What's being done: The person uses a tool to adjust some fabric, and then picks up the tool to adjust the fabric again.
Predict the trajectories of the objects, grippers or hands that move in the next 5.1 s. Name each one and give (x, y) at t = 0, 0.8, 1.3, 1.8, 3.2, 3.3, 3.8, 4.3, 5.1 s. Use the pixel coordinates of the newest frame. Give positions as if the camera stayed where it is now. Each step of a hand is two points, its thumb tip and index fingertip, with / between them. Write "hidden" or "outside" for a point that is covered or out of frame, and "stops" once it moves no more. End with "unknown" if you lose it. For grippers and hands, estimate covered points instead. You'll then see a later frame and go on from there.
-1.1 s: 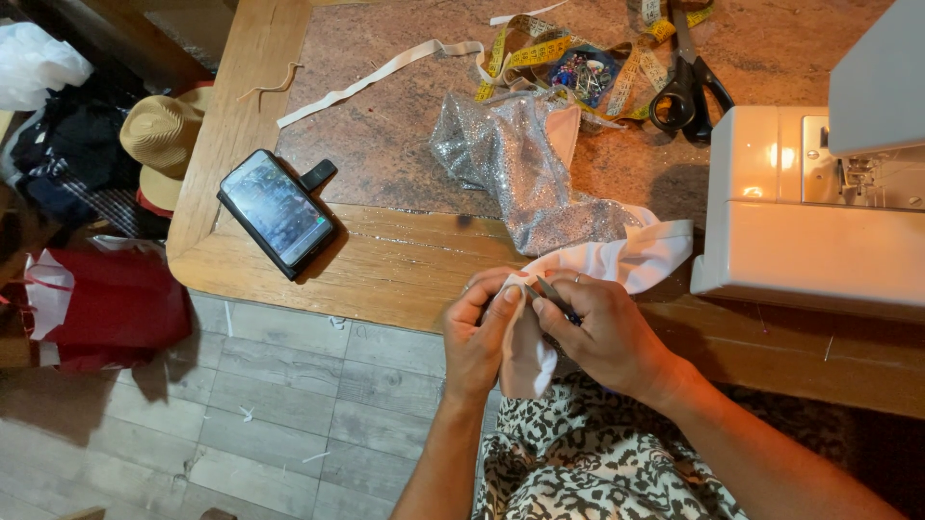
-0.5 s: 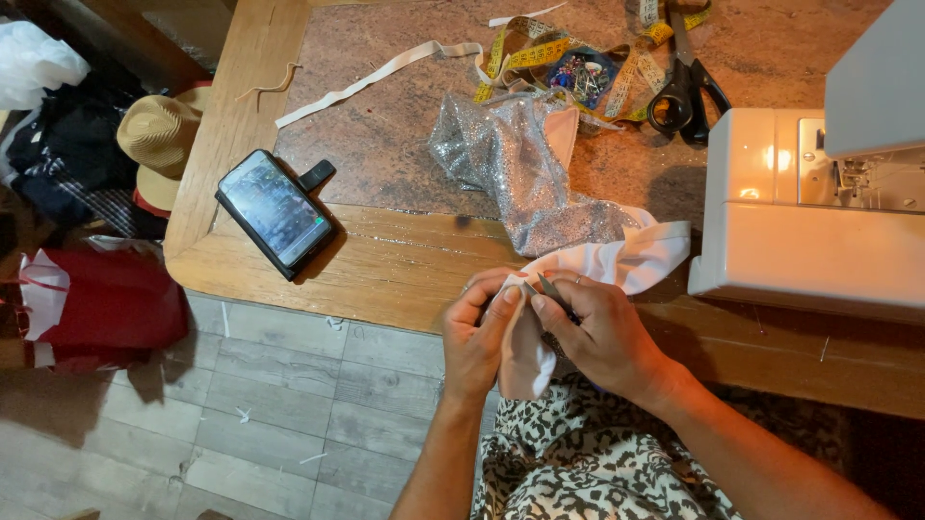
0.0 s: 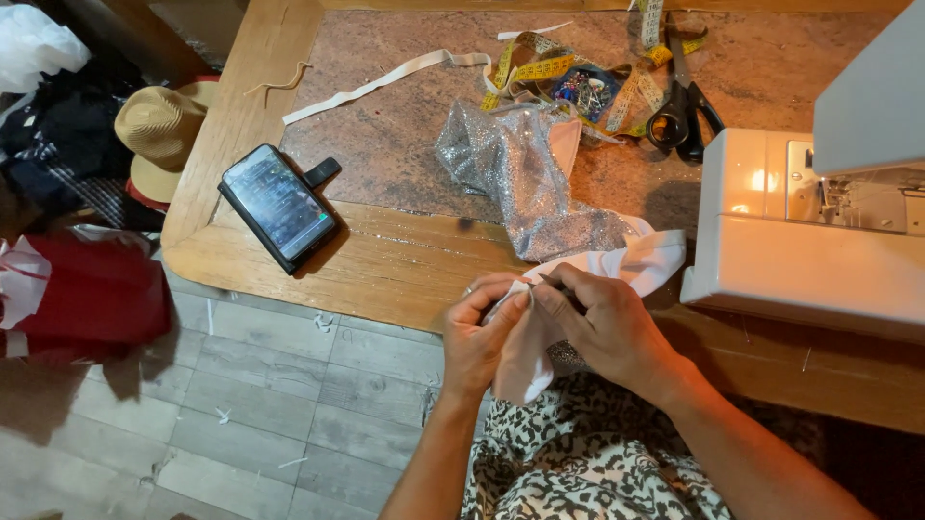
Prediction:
small metal thread snips: (562, 293) (573, 308) (588, 305) (584, 290) (584, 283) (586, 279) (589, 289) (605, 279) (609, 316)
left hand: (528, 296)/(528, 288) (540, 303)/(536, 296) (546, 303)/(538, 295) (541, 303)/(538, 298) (538, 303)/(533, 299) (535, 305)/(532, 300) (535, 305)/(528, 303) (533, 305)/(530, 301) (545, 335)/(529, 322)
right hand: (539, 287)/(551, 306) (536, 301)/(526, 277) (552, 302)/(550, 293) (551, 299)/(548, 301) (545, 297)/(539, 297) (554, 289)/(547, 290) (547, 301)/(545, 268) (564, 270)/(566, 263) (570, 316)/(572, 300)

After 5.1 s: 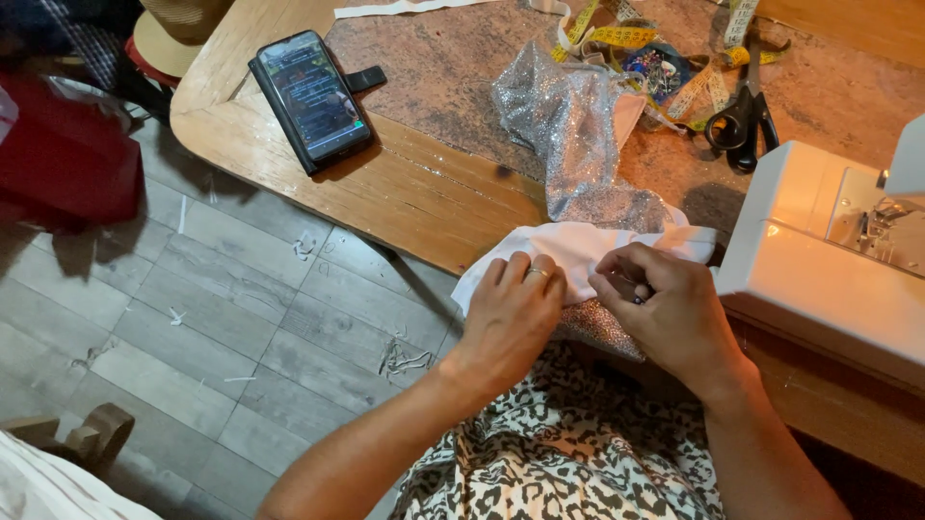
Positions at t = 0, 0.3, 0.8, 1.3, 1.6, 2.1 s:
silver sequined garment with white lining: (585, 217) (585, 214) (576, 209) (565, 222) (566, 214) (546, 177)
small metal thread snips: (633, 290) (620, 305) (613, 236) (613, 275) (586, 218) (630, 108)
left hand: (563, 296)/(551, 280) (564, 311)/(547, 285) (553, 301)/(547, 282) (556, 210)/(545, 210) (510, 207)/(528, 174) (479, 195)/(498, 146)
right hand: (595, 283)/(599, 268) (602, 319)/(599, 275) (588, 257)/(607, 235) (594, 291)/(602, 224) (537, 226)/(571, 164) (605, 130)/(595, 120)

